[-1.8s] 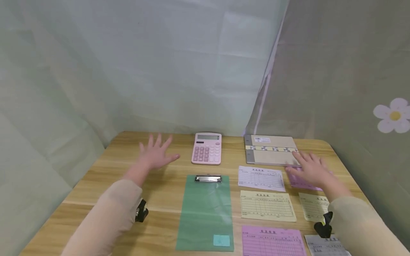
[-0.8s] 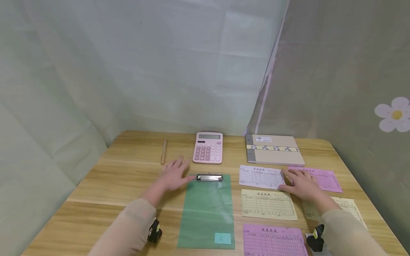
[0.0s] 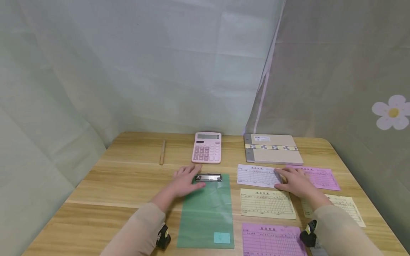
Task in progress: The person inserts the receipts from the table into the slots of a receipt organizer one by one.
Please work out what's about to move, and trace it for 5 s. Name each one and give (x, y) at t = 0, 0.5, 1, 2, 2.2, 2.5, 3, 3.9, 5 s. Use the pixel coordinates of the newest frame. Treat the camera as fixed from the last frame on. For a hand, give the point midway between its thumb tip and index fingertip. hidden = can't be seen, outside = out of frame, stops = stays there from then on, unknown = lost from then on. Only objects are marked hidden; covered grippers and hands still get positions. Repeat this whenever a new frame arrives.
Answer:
white paper receipt: (260, 176) (260, 177) (260, 176) (260, 175) (260, 175) (260, 176) (260, 172) (261, 166) (228, 190)
right hand: (268, 178) (268, 179) (268, 179) (267, 179) (267, 180) (267, 179) (269, 172) (266, 160) (236, 183)

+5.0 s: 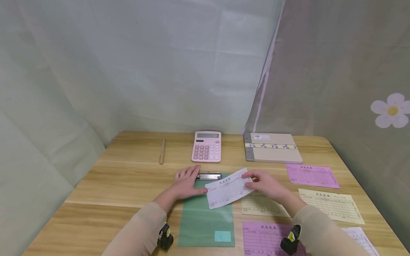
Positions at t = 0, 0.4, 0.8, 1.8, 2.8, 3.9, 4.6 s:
white paper receipt: (229, 188) (219, 193) (212, 196) (207, 193) (208, 193) (205, 193) (206, 188)
left hand: (197, 178) (197, 177) (201, 178) (204, 178) stops
right hand: (236, 182) (228, 188) (220, 191) (216, 192) (216, 191) (213, 192) (214, 187)

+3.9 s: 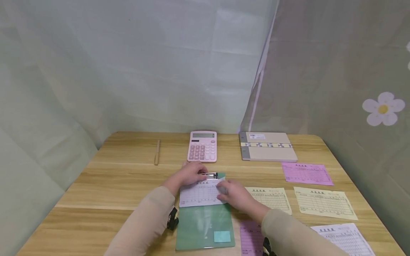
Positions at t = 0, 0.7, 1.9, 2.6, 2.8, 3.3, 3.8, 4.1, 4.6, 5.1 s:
right hand: (210, 193) (211, 187) (217, 192) (259, 193) (266, 198) (270, 202) (271, 201) (271, 201) (269, 195) (269, 190)

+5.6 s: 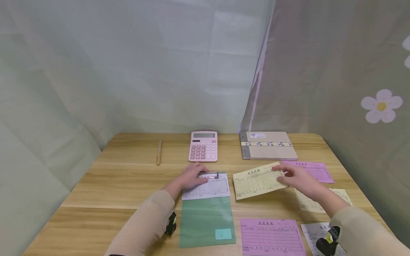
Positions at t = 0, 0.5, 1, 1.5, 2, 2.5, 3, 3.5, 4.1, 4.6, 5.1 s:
yellow paper receipt: (259, 181) (243, 187) (220, 196) (207, 196) (206, 195) (206, 196) (205, 193) (204, 189) stops
right hand: (268, 175) (250, 180) (227, 188) (214, 189) (213, 190) (213, 189) (212, 189) (211, 186) (211, 184) (220, 183) (241, 197)

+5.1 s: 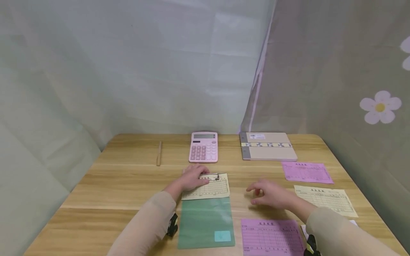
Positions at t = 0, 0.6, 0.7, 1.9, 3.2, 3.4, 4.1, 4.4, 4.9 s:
pink paper receipt: (272, 238) (272, 238) (273, 237) (265, 223) (266, 202) (266, 198) (261, 181) (256, 178) (237, 189)
right hand: (242, 197) (261, 220) (265, 223) (273, 222) (273, 194) (272, 189) (265, 172) (260, 168) (240, 178)

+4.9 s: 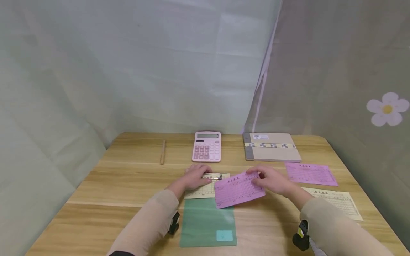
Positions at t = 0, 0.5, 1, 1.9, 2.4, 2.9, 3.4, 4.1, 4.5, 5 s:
pink paper receipt: (239, 189) (219, 200) (212, 201) (209, 197) (209, 196) (208, 193) (207, 189) stops
right hand: (242, 178) (224, 187) (218, 191) (216, 191) (215, 190) (214, 188) (214, 185) (215, 184) (216, 187) (245, 178)

